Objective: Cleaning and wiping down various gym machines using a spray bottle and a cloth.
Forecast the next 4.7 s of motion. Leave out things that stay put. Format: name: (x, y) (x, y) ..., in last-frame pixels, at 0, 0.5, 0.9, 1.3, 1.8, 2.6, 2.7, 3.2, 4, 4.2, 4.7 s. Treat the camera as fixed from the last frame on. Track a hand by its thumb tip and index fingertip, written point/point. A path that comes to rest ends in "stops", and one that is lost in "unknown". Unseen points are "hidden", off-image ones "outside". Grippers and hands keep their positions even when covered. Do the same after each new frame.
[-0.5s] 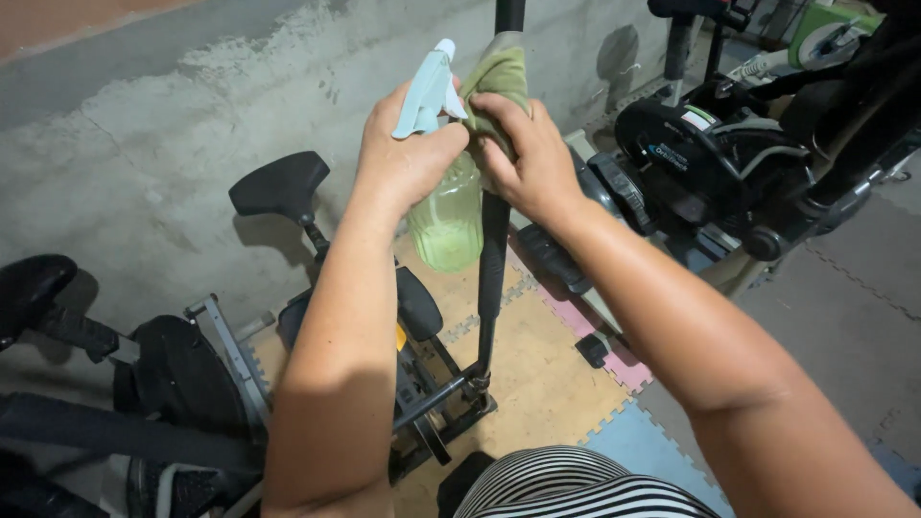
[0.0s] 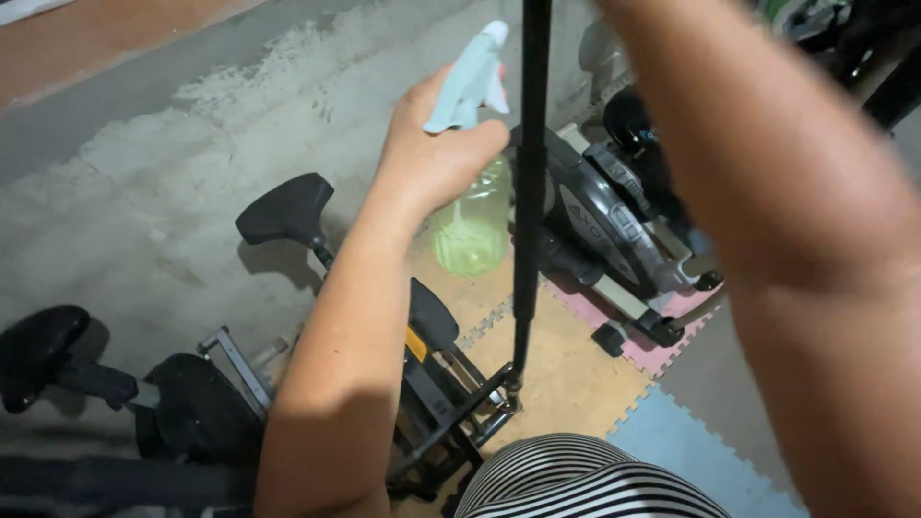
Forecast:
green spray bottle with pale blue trigger: (471, 190) (428, 191) (434, 159) (445, 182) (443, 180) (423, 274) (422, 273) (406, 307) (398, 330) (396, 334) (397, 339)
green cleaning cloth: (518, 88) (518, 100) (518, 109) hidden hidden (502, 237) (506, 187) (469, 268) (445, 251) (456, 282) (396, 127)
left hand: (493, 129)/(497, 85) (448, 140)/(462, 99) (457, 107)/(476, 57) (470, 137)/(491, 88) (465, 138)/(484, 90) (443, 234)/(460, 191) (439, 234)/(453, 190) (421, 269)/(427, 234) (410, 284)/(410, 256) (406, 289)/(407, 262) (404, 299)/(404, 266)

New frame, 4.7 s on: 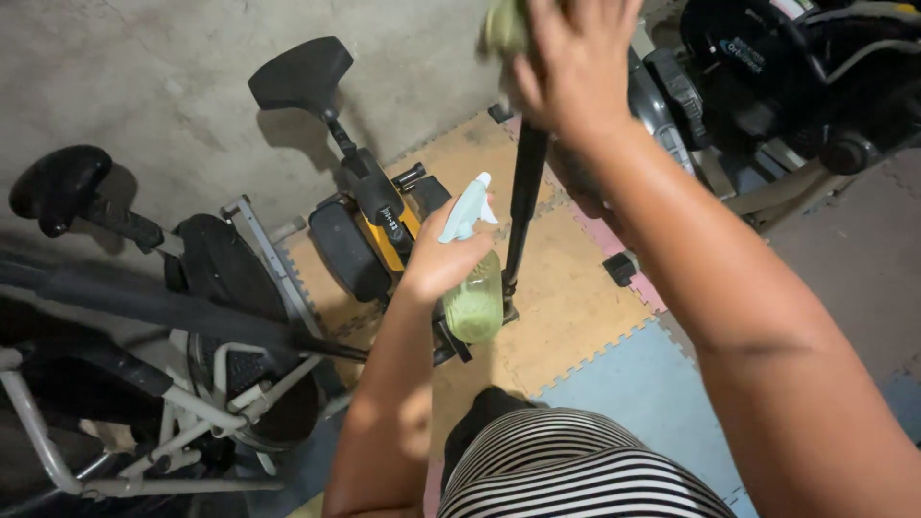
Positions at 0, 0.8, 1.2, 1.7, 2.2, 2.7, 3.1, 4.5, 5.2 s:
green spray bottle with pale blue trigger: (472, 276) (472, 282) (466, 291) (488, 312) (508, 325) (522, 338) (532, 345) (548, 372) (555, 394)
green cleaning cloth: (507, 29) (529, 118) (509, 143) (525, 79) (505, 134) (500, 166) (513, 255) (522, 264) (519, 274)
left hand: (485, 237)/(487, 199) (487, 242)/(494, 211) (477, 246)/(478, 211) (498, 263)/(490, 233) (503, 280)/(491, 249) (515, 300)/(490, 272) (522, 306)/(504, 287) (537, 330)/(508, 307) (542, 356)/(517, 336)
right hand: (519, 84)/(517, 19) (554, 148)/(545, 94) (508, 180)/(530, 122) (532, 25)/(526, 26) (490, 131)/(499, 102) (484, 177)/(498, 138) (504, 264)/(499, 248) (508, 271)/(515, 248) (501, 280)/(505, 265)

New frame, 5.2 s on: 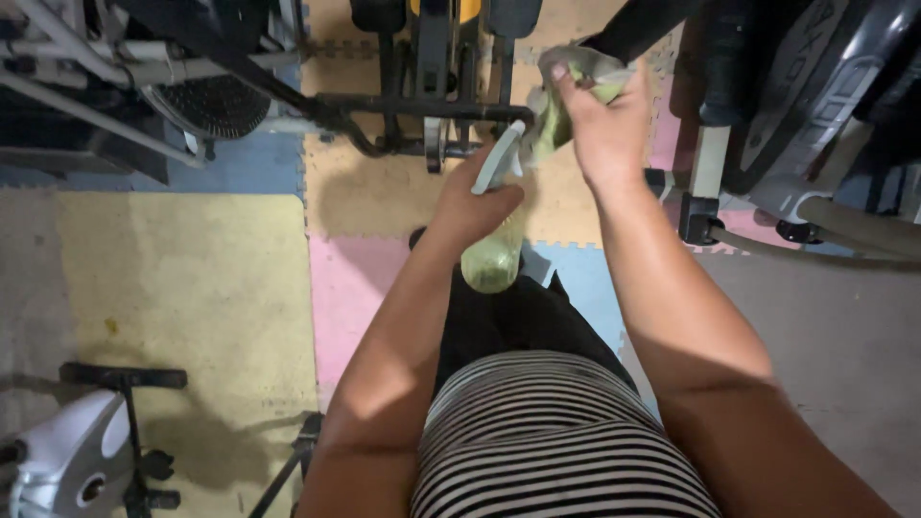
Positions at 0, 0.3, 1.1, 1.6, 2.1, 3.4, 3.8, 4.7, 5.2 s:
green spray bottle with pale blue trigger: (494, 233) (488, 243) (411, 199) (443, 155) (443, 144) (437, 159) (412, 176) (409, 201) (352, 198)
green cleaning cloth: (578, 86) (558, 123) (518, 109) (503, 77) (498, 96) (475, 47) (497, 99) (507, 100) (418, 89)
left hand: (516, 192)/(510, 151) (512, 199)/(508, 162) (445, 152)/(452, 118) (455, 150)/(460, 97) (451, 151)/(440, 91) (446, 165)/(449, 119) (427, 136)/(428, 122) (433, 162)/(429, 138) (373, 148)/(366, 130)
right hand: (555, 74)/(575, 60) (544, 111)/(578, 89) (527, 113)/(542, 86) (472, 120)/(480, 78) (470, 134)/(468, 103) (479, 84)/(471, 50) (469, 153)/(463, 124) (481, 151)/(473, 116) (410, 151)/(400, 134)

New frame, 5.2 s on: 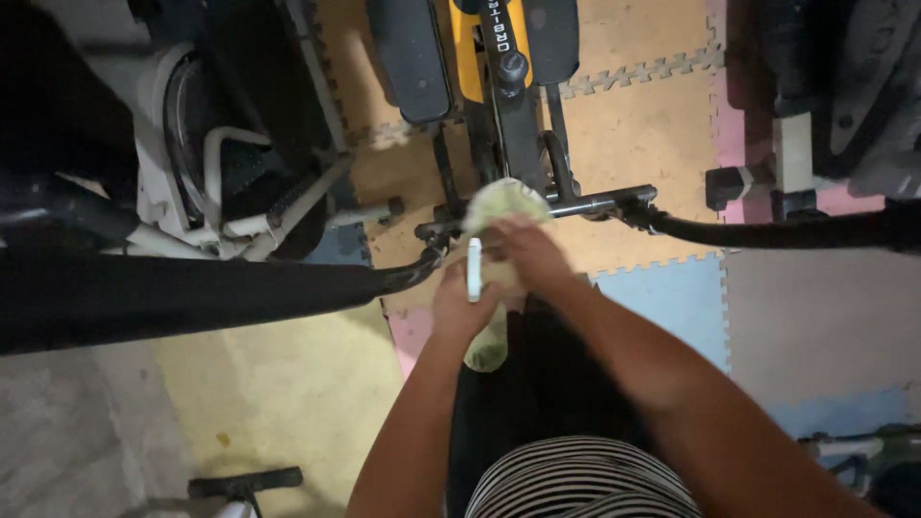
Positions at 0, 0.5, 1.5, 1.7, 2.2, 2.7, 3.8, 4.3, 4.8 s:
green spray bottle with pale blue trigger: (485, 328) (441, 312) (503, 309) (509, 299) (496, 307) (469, 317) (431, 340) (419, 340) (456, 326)
green cleaning cloth: (505, 207) (480, 195) (500, 140) (516, 184) (502, 150) (461, 150) (482, 187) (463, 178) (463, 201)
left hand: (494, 280)/(478, 262) (458, 273)/(448, 253) (513, 262)/(500, 244) (515, 252)/(503, 242) (499, 259)/(490, 246) (474, 272)/(463, 253) (457, 303)/(451, 284) (443, 301)/(438, 282) (454, 286)/(440, 268)
right hand: (512, 264)/(496, 249) (476, 234)/(466, 209) (501, 167)/(503, 132) (512, 211)/(509, 180) (501, 184)/(492, 154) (454, 187)/(451, 174) (481, 234)/(452, 219) (470, 227)/(447, 200) (472, 233)/(471, 212)

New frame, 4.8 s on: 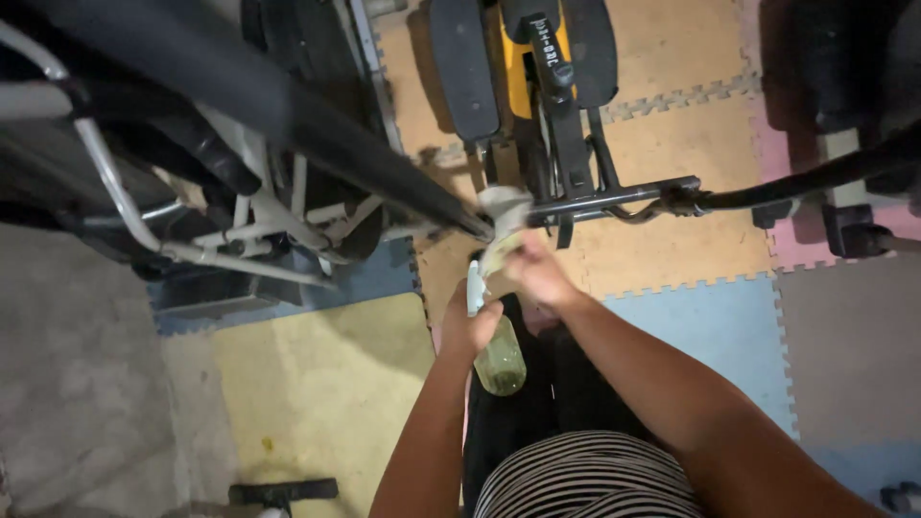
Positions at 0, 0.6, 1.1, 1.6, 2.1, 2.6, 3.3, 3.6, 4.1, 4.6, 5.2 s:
green spray bottle with pale blue trigger: (497, 342) (523, 341) (518, 318) (488, 275) (420, 265) (390, 273) (434, 227) (461, 225) (510, 196) (517, 201) (533, 160)
green cleaning cloth: (504, 224) (500, 182) (462, 162) (459, 151) (451, 138) (483, 163) (479, 73) (555, 29) (598, 42) (563, 44) (683, 61)
left hand: (494, 303)/(482, 287) (516, 301)/(500, 287) (506, 275)/(486, 253) (487, 232)/(467, 203) (438, 224)/(431, 196) (411, 232)/(411, 201) (450, 173)/(446, 131) (475, 158)/(466, 116) (520, 123)/(501, 86) (517, 130)/(495, 101) (551, 80)/(541, 34)
right hand: (512, 255)/(511, 234) (503, 230)/(489, 179) (472, 191)/(465, 146) (462, 165)/(464, 134) (448, 156)/(463, 124) (476, 175)/(486, 159) (454, 123)/(501, 37) (509, 58)/(517, 39) (554, 110)/(545, 95) (544, 57)/(520, 27) (652, 83)/(646, 60)

